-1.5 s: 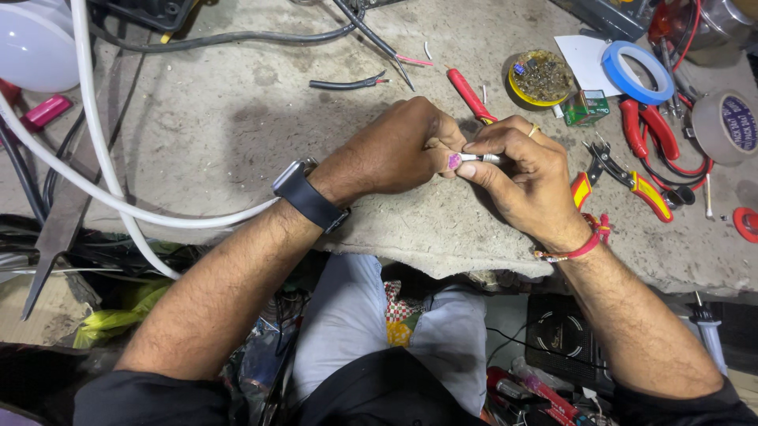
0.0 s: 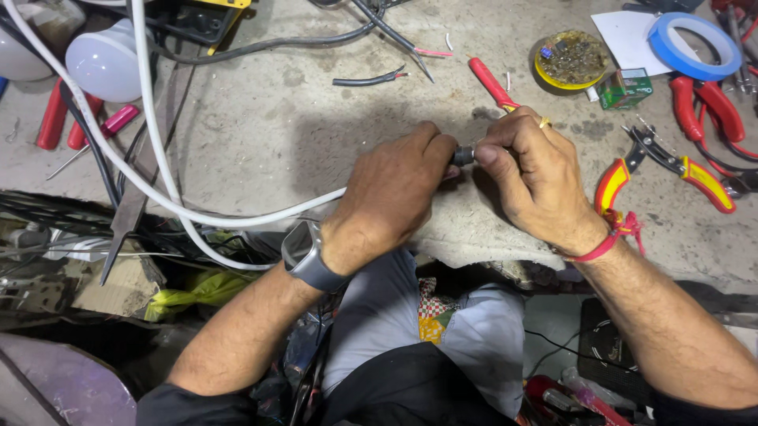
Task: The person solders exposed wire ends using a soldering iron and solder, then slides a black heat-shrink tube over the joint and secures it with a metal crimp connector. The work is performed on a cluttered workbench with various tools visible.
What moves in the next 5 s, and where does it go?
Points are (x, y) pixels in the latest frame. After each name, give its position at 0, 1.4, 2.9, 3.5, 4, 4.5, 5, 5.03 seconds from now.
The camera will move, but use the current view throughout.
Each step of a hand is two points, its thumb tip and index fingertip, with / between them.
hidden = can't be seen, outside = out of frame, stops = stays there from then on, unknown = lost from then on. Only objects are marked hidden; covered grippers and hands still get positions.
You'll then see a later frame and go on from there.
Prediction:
white cable: (237, 222) (230, 221) (235, 224) (225, 227) (234, 226) (196, 224) (185, 214) (179, 216)
silver metal connector: (477, 155) (493, 166) (498, 185) (504, 165) (517, 197) (522, 195) (522, 202) (518, 206)
black ribbed connector sleeve: (462, 156) (470, 165) (478, 178) (481, 164) (496, 192) (502, 193) (504, 201) (501, 205)
left hand: (437, 175)/(441, 158) (433, 184)/(447, 160) (456, 184)/(457, 174) (441, 183)/(456, 158) (474, 201)/(479, 184) (457, 199)/(465, 189) (471, 208)/(469, 200) (469, 211)/(463, 207)
right hand: (487, 149)/(493, 146) (483, 174)/(493, 158) (486, 203)/(497, 175) (494, 183)/(503, 154) (495, 207)/(522, 186) (506, 201)/(537, 181) (508, 210)/(534, 190) (506, 210)/(532, 193)

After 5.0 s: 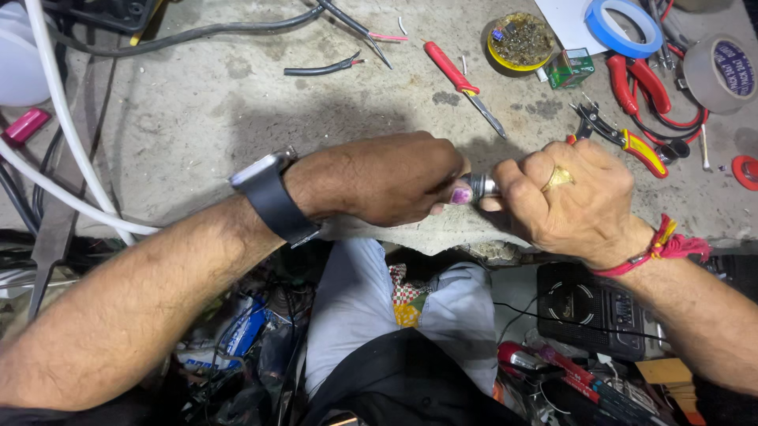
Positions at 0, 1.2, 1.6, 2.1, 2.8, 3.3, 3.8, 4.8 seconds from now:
white cable: (133, 228) (113, 212) (198, 205) (111, 211) (92, 202) (200, 203) (144, 213) (199, 206)
silver metal connector: (493, 186) (490, 182) (496, 176) (485, 183) (495, 180) (494, 163) (519, 180) (506, 160)
black ribbed connector sleeve: (475, 186) (476, 180) (487, 176) (475, 179) (480, 179) (492, 179) (504, 178) hidden
left hand: (445, 195)/(438, 191) (466, 199)/(451, 194) (459, 182)/(469, 163) (457, 195)/(443, 195) (470, 191)/(447, 200) (471, 159)/(476, 141) (468, 196)/(481, 184) (477, 170)/(475, 158)
right hand: (481, 191)/(505, 171) (487, 202)/(495, 166) (479, 179)/(498, 161) (487, 191)/(496, 167) (498, 189)/(511, 160) (488, 167)/(503, 181) (507, 179)/(533, 165) (500, 163)/(513, 160)

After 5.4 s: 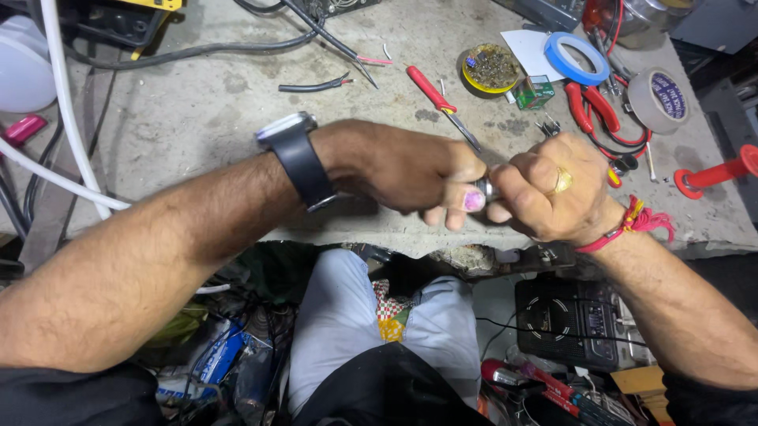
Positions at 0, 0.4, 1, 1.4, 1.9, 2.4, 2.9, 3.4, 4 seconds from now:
white cable: (112, 204) (197, 210) (146, 204) (114, 198) (145, 212) (130, 221) (201, 225) (188, 228) (183, 206)
silver metal connector: (490, 188) (493, 157) (482, 146) (500, 141) (496, 137) (477, 181) (478, 156) (478, 118) (438, 170)
black ribbed connector sleeve: (482, 188) (481, 159) (459, 144) (470, 143) (467, 151) (462, 184) (464, 159) (453, 125) hidden
left hand: (458, 197)/(460, 211) (458, 175)/(464, 160) (439, 154)/(444, 151) (477, 166)/(468, 157) (472, 164)/(454, 181) (473, 195)/(462, 213) (439, 180)/(449, 164) (454, 143)/(447, 119) (417, 166)/(430, 144)
right hand: (482, 196)/(500, 174) (484, 159)/(497, 149) (478, 151)/(479, 141) (502, 146)/(511, 135) (495, 154)/(489, 127) (506, 182)/(481, 154) (472, 175)/(486, 149) (466, 149)/(488, 104) (424, 180)/(443, 151)

